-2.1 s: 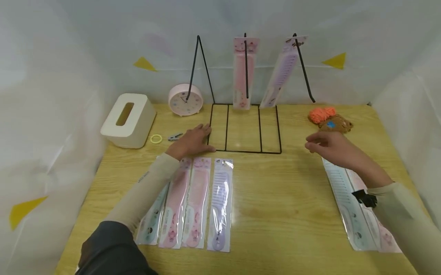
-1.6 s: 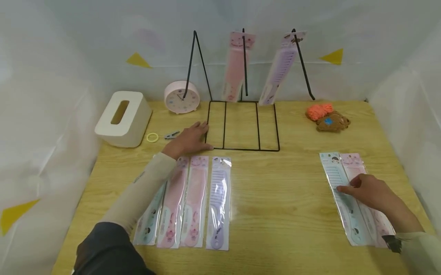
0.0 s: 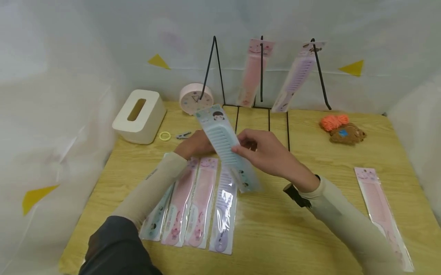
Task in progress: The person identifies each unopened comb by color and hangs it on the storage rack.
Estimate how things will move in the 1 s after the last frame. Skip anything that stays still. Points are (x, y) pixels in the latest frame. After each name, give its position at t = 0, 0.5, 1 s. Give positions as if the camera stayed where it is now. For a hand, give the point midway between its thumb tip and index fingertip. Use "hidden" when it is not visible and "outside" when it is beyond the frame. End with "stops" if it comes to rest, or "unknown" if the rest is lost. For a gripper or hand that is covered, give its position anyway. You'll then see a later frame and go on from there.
blue packaged comb: (228, 149) (218, 137) (221, 109)
right hand: (238, 150) (225, 135) (226, 109)

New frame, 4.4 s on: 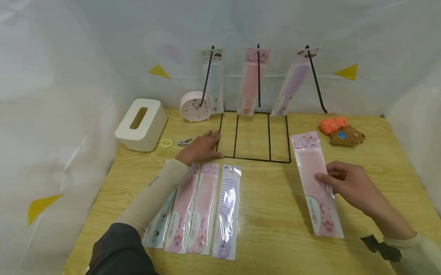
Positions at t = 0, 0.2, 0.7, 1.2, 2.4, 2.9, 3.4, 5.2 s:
pink packaged comb: (317, 184) (290, 172) (266, 151) (259, 128) (253, 91) stops
purple packaged comb: (227, 212) (227, 212) (227, 212) (227, 212) (227, 212) (227, 212) (227, 212) (299, 130)
right hand: (320, 174) (296, 168) (272, 149) (265, 124) (282, 137) (283, 151) (284, 150) (286, 156)

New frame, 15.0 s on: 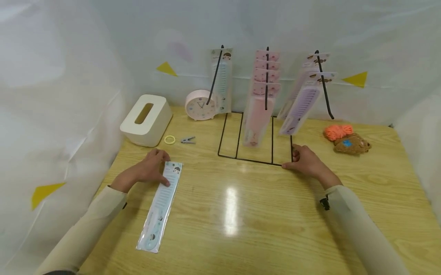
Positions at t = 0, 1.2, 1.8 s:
blue packaged comb: (161, 206) (203, 138) hidden
left hand: (172, 172) (204, 112) unknown

